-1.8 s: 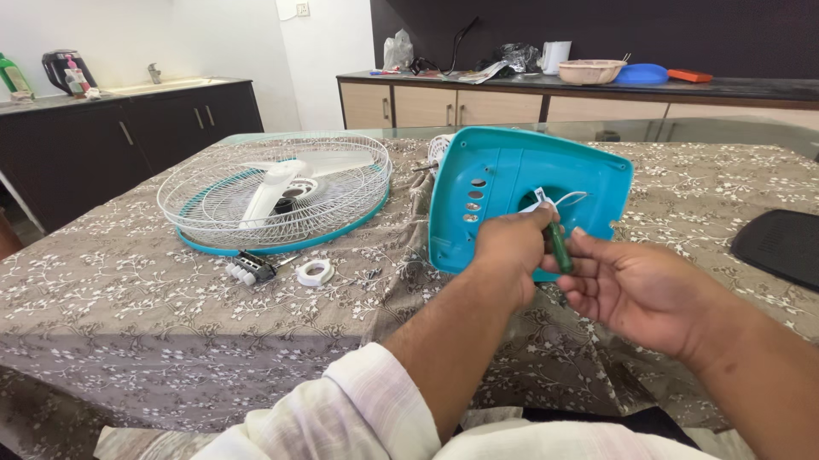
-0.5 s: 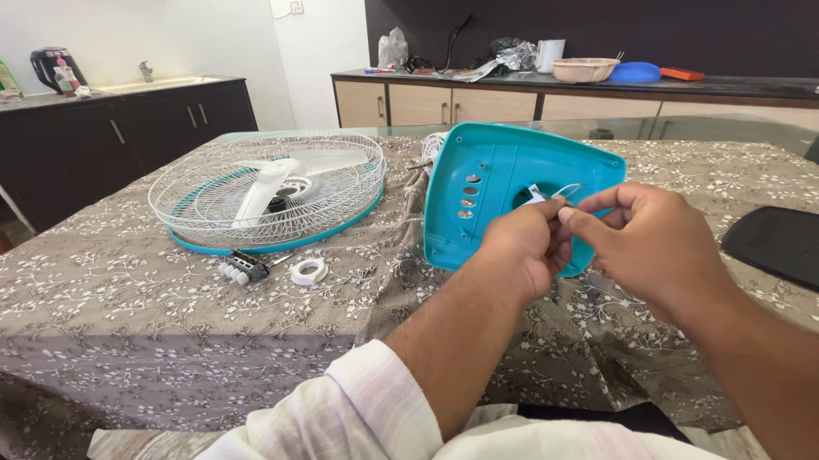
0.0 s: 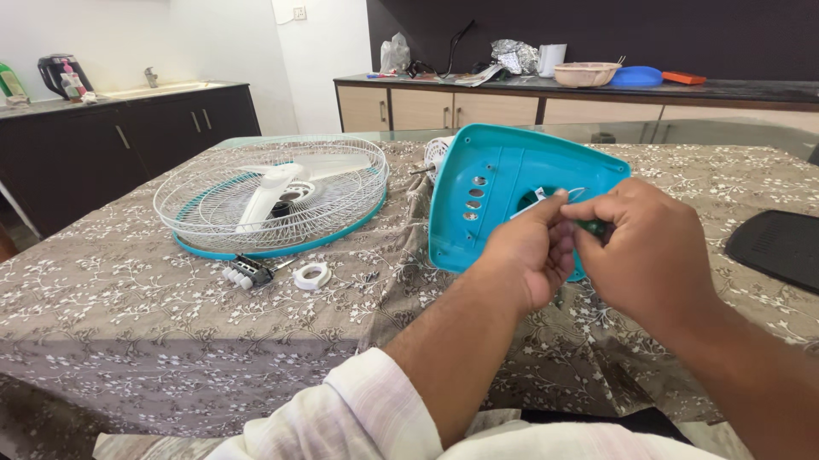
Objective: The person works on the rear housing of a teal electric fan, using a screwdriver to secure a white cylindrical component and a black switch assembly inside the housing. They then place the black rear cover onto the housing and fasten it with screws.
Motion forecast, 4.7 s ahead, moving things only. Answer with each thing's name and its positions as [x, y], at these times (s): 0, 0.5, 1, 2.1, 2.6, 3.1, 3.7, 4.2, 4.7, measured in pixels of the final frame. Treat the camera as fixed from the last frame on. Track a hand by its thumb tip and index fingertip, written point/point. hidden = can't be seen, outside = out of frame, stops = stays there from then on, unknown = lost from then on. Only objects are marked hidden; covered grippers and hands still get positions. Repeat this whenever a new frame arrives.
green-handled screwdriver: [582, 224] [586, 217] [584, 224] [481, 222] [480, 222] [474, 223] [471, 222] [466, 222] [467, 208]
left hand: [560, 195]/[566, 211] [563, 207]/[573, 211] [569, 208]/[578, 213] [516, 215]/[505, 226] [523, 221]/[500, 229] [525, 215]/[497, 226] [519, 216]/[493, 229] [516, 219]/[487, 231] [512, 205]/[481, 226]
right hand: [574, 230]/[570, 208] [581, 226]/[600, 215] [571, 235]/[590, 204] [532, 203]/[545, 201] [529, 202]/[545, 198] [531, 198]/[544, 195] [529, 204]/[551, 197] [529, 209]/[541, 203] [538, 197]/[543, 216]

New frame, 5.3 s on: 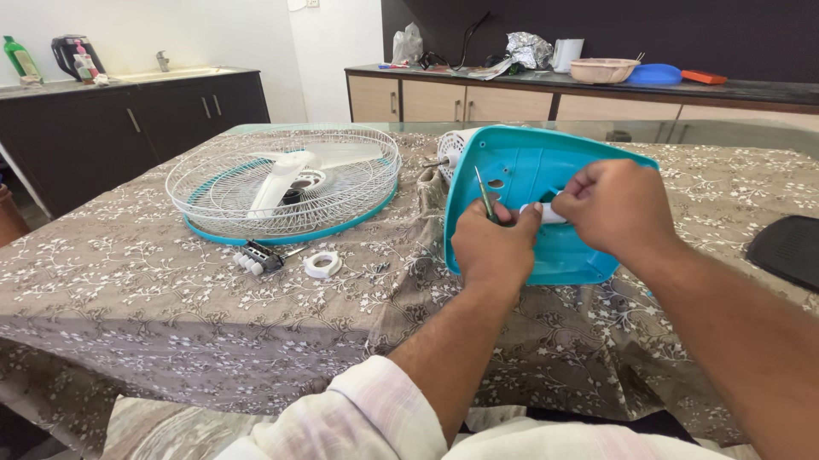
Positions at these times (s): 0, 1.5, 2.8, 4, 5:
green-handled screwdriver: [489, 208] [489, 223] [495, 211] [501, 206] [582, 208]
left hand: [538, 208]/[507, 225] [542, 212]/[514, 230] [551, 209]/[511, 230] [556, 204]/[516, 227] [593, 199]/[606, 226]
right hand: [556, 204]/[570, 199] [562, 211]/[572, 198] [560, 193]/[569, 199] [557, 194]/[574, 210] [626, 234]/[582, 249]

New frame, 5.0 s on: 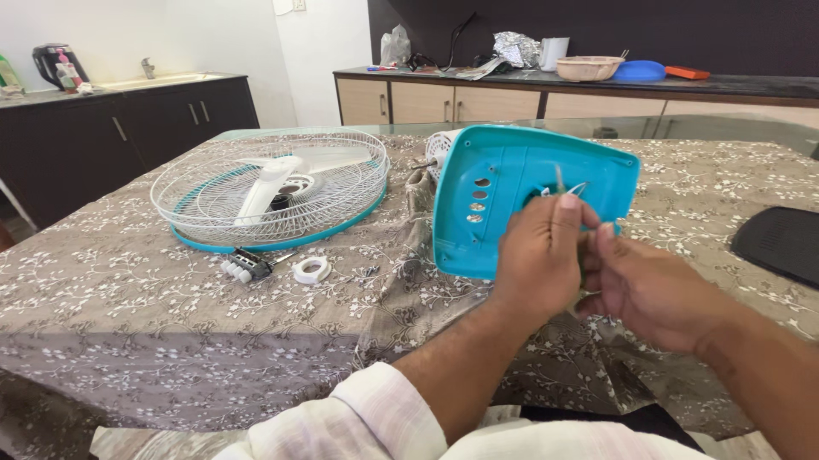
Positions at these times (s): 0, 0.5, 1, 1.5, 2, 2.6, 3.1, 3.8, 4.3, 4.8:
green-handled screwdriver: [563, 204] [589, 241] [582, 238] [577, 234] [581, 227] [580, 210] [571, 176] [543, 181] [558, 191] [570, 201]
left hand: [571, 196]/[586, 221] [542, 202]/[543, 183] [540, 193]/[546, 184] [537, 188]/[541, 184] [537, 191]/[540, 187] [537, 191]/[540, 188] [541, 190]/[540, 190] [537, 194]/[536, 192] [540, 201]/[540, 189] [550, 232]/[537, 212]
right hand: [607, 229]/[565, 245] [597, 225]/[564, 250] [590, 222]/[554, 244] [591, 225]/[548, 240] [593, 221]/[564, 231] [584, 220]/[590, 213] [546, 206]/[560, 207] [537, 199]/[556, 195] [546, 203]/[558, 196] [564, 213]/[573, 209]

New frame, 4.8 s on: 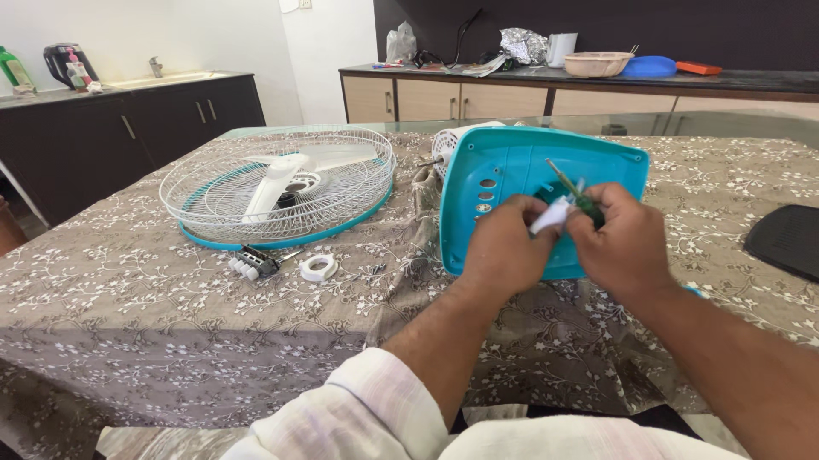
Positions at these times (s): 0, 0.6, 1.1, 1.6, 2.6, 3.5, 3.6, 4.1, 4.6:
green-handled screwdriver: [580, 198] [683, 177] [606, 222] [595, 227] [604, 193] [599, 185] [599, 185] [602, 190] [605, 190]
white cylindrical capacitor: [550, 216] [548, 216] [567, 177] [582, 195] [567, 207] [559, 201] stops
left hand: [559, 230]/[545, 209] [537, 221]/[560, 200] [557, 195]/[550, 188] [541, 222]/[560, 186] [553, 201]/[542, 180] stops
right hand: [573, 210]/[582, 206] [653, 183]/[648, 181] [610, 198]/[598, 204] [593, 206]/[574, 201] [573, 201]/[576, 207] [561, 194]/[559, 200] stops

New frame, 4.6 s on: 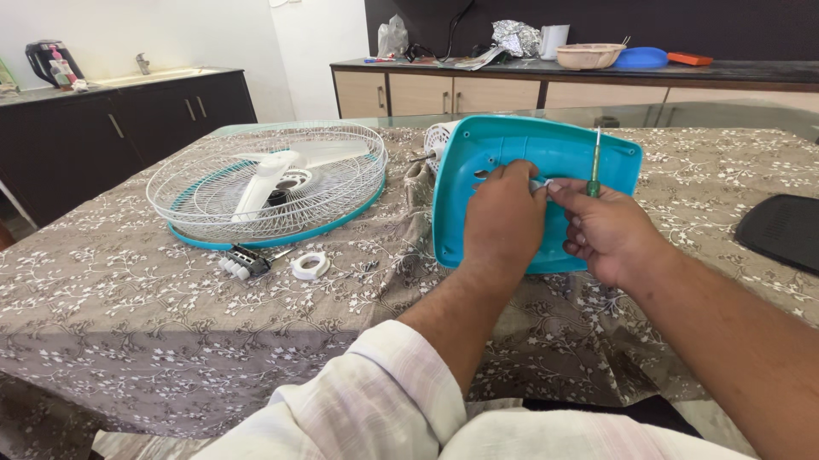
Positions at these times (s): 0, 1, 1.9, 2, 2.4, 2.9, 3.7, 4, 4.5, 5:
green-handled screwdriver: [594, 183] [584, 179] [591, 184] [592, 188] [598, 208] [592, 202] [566, 197] stops
left hand: [543, 190]/[532, 173] [531, 193]/[535, 177] [536, 188]/[534, 175] [536, 190]/[532, 180] [536, 188]/[532, 179] [535, 187]/[531, 180] [530, 189]/[529, 182] stops
right hand: [553, 189]/[552, 191] [546, 195]/[544, 193] [583, 184]/[578, 197] [589, 198]/[578, 206] [589, 223]/[589, 203] [581, 212]/[575, 198] [579, 199]/[591, 205] [566, 199]/[576, 204] [572, 194]/[585, 209] [570, 197]/[572, 218]

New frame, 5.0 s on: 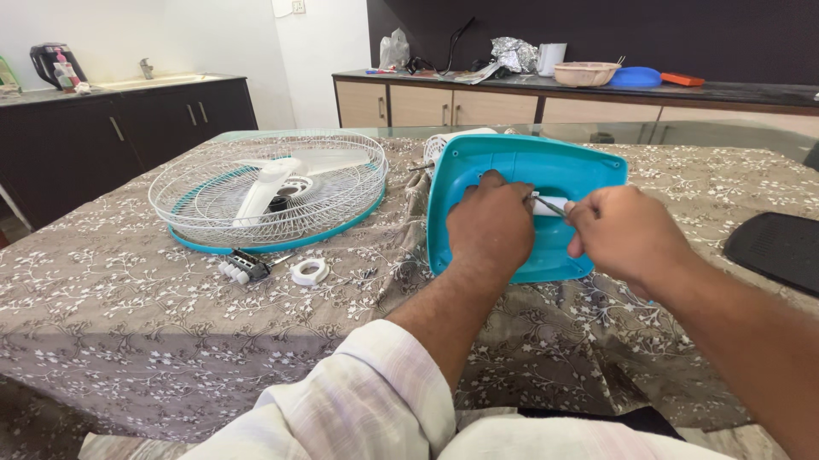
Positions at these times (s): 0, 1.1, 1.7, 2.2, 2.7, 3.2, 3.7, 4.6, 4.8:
green-handled screwdriver: [563, 213] [562, 206] [574, 224] [572, 229] [567, 229] [573, 222] stops
right hand: [571, 211]/[573, 231] [566, 207]/[574, 212] [571, 209]/[567, 221] [562, 210]/[556, 219] [571, 214]/[557, 217] [567, 238]/[570, 219] [568, 229]/[564, 207] [574, 211]/[560, 226] [573, 204]/[562, 215]

